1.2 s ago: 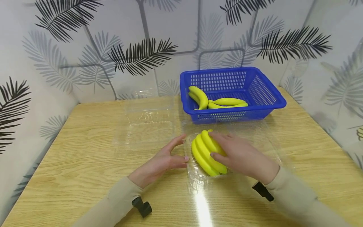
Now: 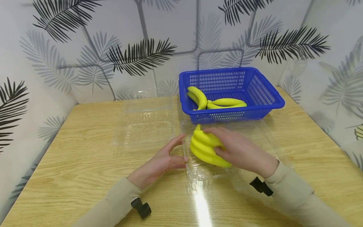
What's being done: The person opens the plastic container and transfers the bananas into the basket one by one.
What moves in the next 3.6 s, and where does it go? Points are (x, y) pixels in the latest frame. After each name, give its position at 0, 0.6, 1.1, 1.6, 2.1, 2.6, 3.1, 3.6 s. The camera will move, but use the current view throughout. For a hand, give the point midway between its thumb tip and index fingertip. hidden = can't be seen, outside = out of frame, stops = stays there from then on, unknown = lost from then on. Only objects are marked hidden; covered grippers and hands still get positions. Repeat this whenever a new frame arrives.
bunch of yellow bananas: (209, 148) (211, 135) (215, 116) (218, 92) (219, 90) (221, 93) (221, 93) hidden
right hand: (208, 137) (212, 128) (222, 109) (224, 88) stops

